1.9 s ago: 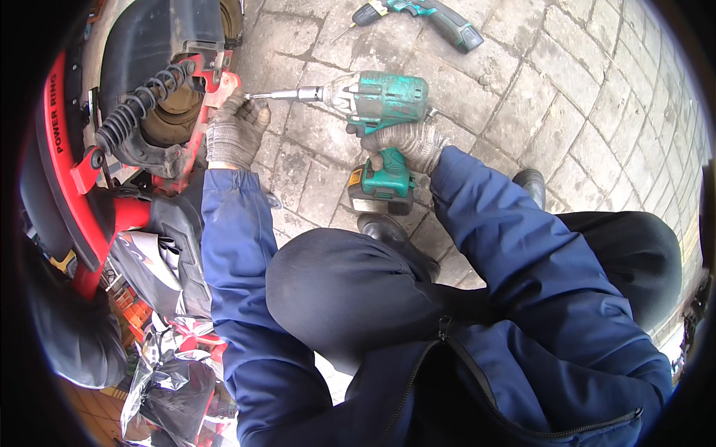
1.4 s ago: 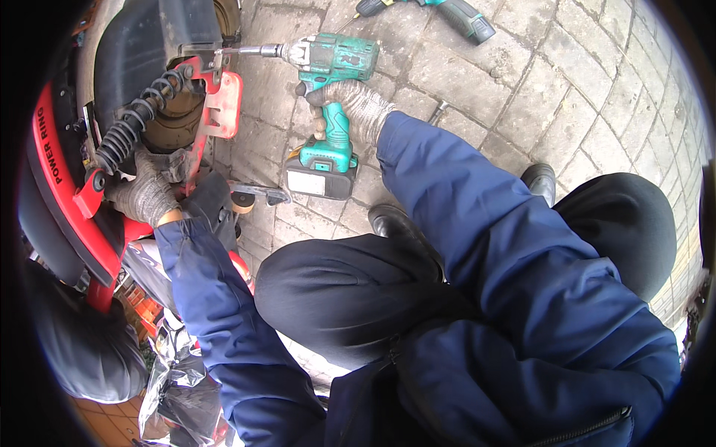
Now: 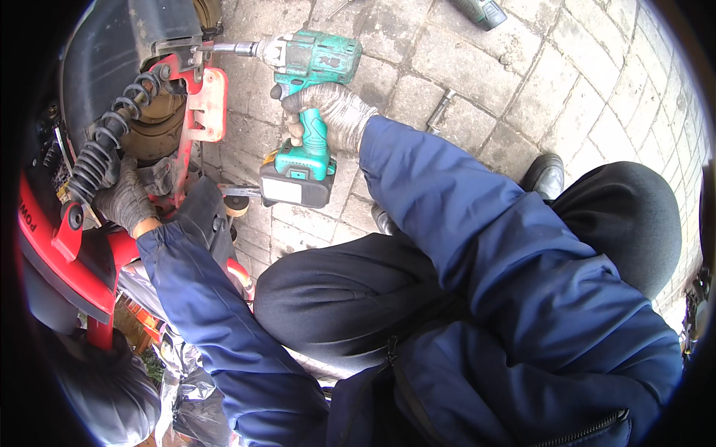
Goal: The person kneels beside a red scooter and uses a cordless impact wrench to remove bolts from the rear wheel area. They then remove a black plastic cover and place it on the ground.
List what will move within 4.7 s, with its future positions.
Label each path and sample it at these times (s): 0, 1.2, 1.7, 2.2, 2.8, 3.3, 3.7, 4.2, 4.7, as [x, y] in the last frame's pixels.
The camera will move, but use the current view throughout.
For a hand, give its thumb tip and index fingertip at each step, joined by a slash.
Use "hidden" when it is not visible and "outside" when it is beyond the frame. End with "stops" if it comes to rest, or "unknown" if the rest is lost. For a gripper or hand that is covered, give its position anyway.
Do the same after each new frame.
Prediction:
green cordless impact wrench: [311, 87] [315, 78] [317, 76] [319, 83] [311, 86] [312, 86] [347, 89] [396, 105] [361, 137]
steel screwdriver bit: [208, 47] [201, 48] [200, 49] [200, 63] [194, 66] [195, 65] [218, 56] [269, 85] [225, 161]
left hand: [131, 154]/[99, 166] [127, 152]/[99, 166] [125, 145]/[97, 159] [245, 65]/[232, 62] [239, 68]/[230, 64] [242, 68]/[230, 64] [245, 85]/[249, 69] [290, 147]/[285, 137] [221, 156]/[223, 148]
right hand: [283, 106]/[276, 97] [285, 96]/[286, 90] [293, 97]/[293, 89] [299, 106]/[294, 94] [293, 111]/[286, 99] [291, 112]/[288, 99] [328, 108]/[314, 89] [384, 131]/[369, 114] [353, 174]/[338, 153]

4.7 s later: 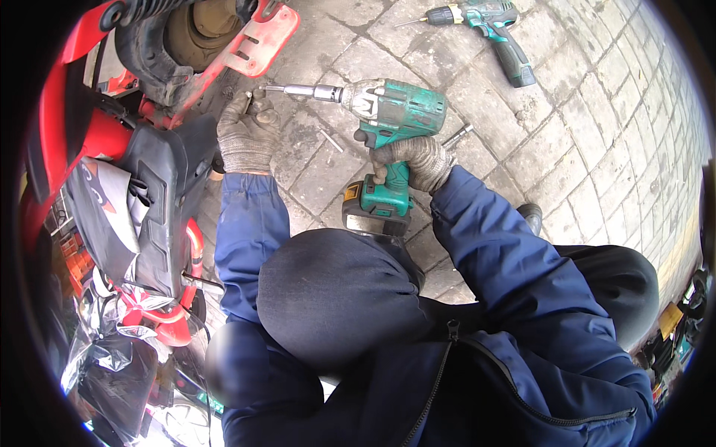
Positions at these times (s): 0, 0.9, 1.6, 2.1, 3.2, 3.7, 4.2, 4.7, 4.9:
green cordless impact wrench: [396, 130] [362, 136] [408, 141] [435, 139] [428, 146] [425, 147] [418, 148] stops
steel screwdriver bit: [273, 87] [232, 108] [288, 92] [321, 109] [373, 145] stops
steel screwdriver bit: [331, 141] [331, 141] [331, 141] [331, 141] [317, 107] [313, 99] [294, 115] [295, 108] [293, 108]
small metal screw: [248, 102] [221, 111] hidden hidden [307, 120] [290, 115] [274, 112] [274, 106] [274, 103]
left hand: [242, 99]/[248, 91] [216, 105]/[218, 101] [294, 91]/[294, 88] [307, 97]/[309, 101] [303, 101]/[305, 105] [303, 108]/[308, 103] [267, 108]/[267, 98] [266, 109]/[270, 102] [266, 109]/[270, 103]
right hand: [378, 160]/[365, 139] [343, 166]/[342, 165] [389, 169]/[376, 147] [419, 161]/[400, 143] [407, 173]/[399, 160] [406, 177]/[391, 156] stops

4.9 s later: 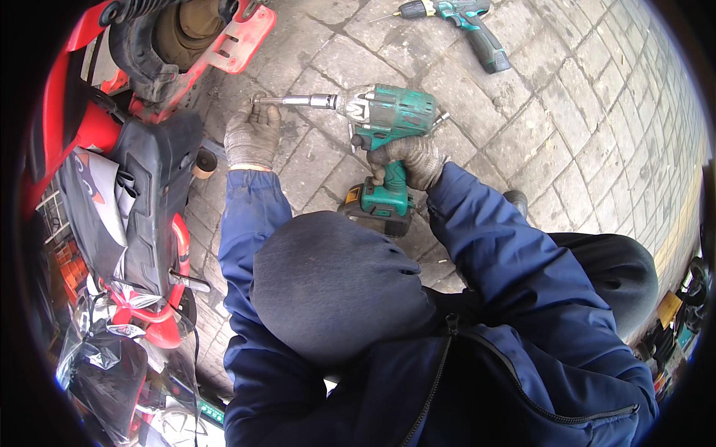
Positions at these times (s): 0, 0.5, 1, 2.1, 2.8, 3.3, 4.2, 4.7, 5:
green cordless impact wrench: [392, 130] [388, 132] [388, 132] [279, 118] [262, 129] [262, 130] [266, 128] [268, 126] [267, 121]
steel screwdriver bit: [270, 101] [270, 103] [269, 101] [190, 80] hidden hidden hidden hidden hidden
left hand: [247, 106]/[252, 100] [246, 104]/[251, 97] [246, 103]/[253, 96] [187, 82]/[191, 72] [184, 81]/[191, 75] [181, 80]/[186, 79] [185, 79]/[191, 77] [197, 78]/[202, 76] [186, 79]/[188, 77]
right hand: [377, 163]/[361, 142] [372, 163]/[358, 146] [369, 158]/[356, 142] [259, 147]/[260, 146] [243, 165]/[246, 166] [244, 169]/[244, 164] unknown

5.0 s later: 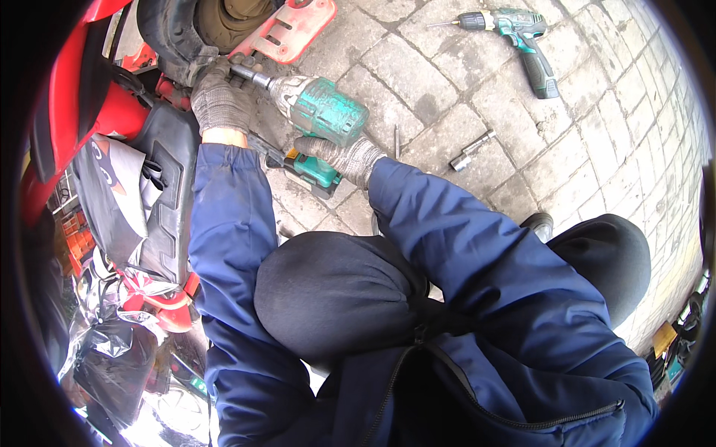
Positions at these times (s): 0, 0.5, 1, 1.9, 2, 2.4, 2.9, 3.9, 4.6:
green cordless impact wrench: [323, 123] [316, 129] [338, 136] [443, 165] [443, 161] [444, 176] stops
black plastic cover: hidden hidden hidden [277, 264] [277, 262] [296, 212] [319, 98] [260, 27] [264, 31]
left hand: [223, 61]/[226, 59] [224, 60]/[223, 59] [257, 72]/[253, 67] [284, 284]/[286, 298] [280, 280]/[287, 284] [279, 256]/[280, 235] [302, 177]/[301, 138] [255, 52]/[263, 57] [239, 69]/[251, 89]
right hand: [297, 153]/[297, 138] [290, 158]/[288, 150] [321, 150]/[321, 136] [458, 194]/[447, 183] [452, 191]/[447, 180] [388, 177]/[401, 172] [393, 127]/[367, 106] [318, 7]/outside [327, 10]/outside

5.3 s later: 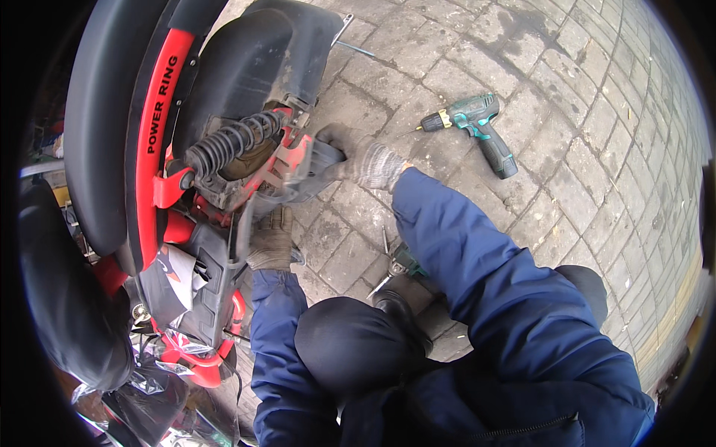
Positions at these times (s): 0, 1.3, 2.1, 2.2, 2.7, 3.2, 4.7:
black plastic cover: [280, 192] [296, 214] [273, 169] [266, 171] [289, 216] [323, 204] [324, 201]
left hand: [239, 221]/[253, 202] [258, 227]/[266, 213] [244, 214]/[248, 211] [240, 213]/[247, 211] [261, 221]/[269, 210] [256, 222]/[262, 218] [266, 198]/[240, 199]
right hand: [322, 178]/[314, 142] [353, 177]/[347, 158] [317, 146]/[321, 123] [312, 147]/[317, 124] [347, 175]/[335, 150] [375, 161]/[361, 134] [393, 165]/[382, 140]

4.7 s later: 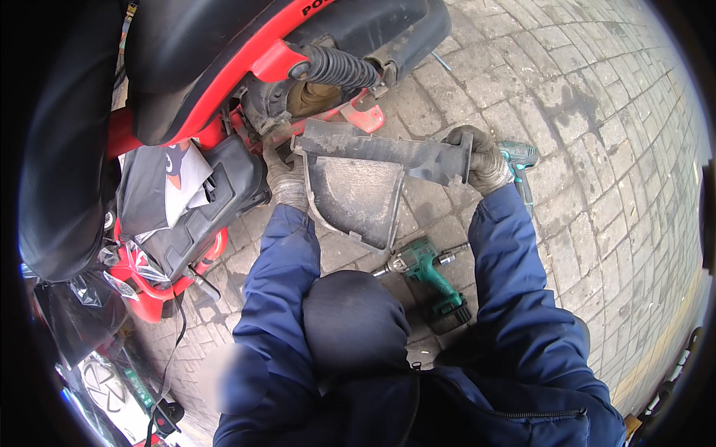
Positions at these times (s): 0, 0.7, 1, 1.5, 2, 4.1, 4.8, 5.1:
black plastic cover: [364, 173] [332, 127] [320, 119] [332, 110] [330, 114] [323, 123] [329, 125] [333, 120]
left hand: [297, 148]/[269, 139] [295, 163]/[276, 153] [284, 151]/[284, 150] [288, 127]/[260, 118] [268, 97]/[233, 81] [252, 127]/[240, 116] [254, 121]/[250, 106] [258, 111]/[250, 98]
right hand: [452, 167]/[451, 142] [401, 126]/[401, 108] [385, 106]/[388, 98] [390, 98]/[393, 96] [381, 95]/[389, 96] [374, 76]/[394, 87] [375, 74]/[387, 81] [383, 72]/[403, 83]

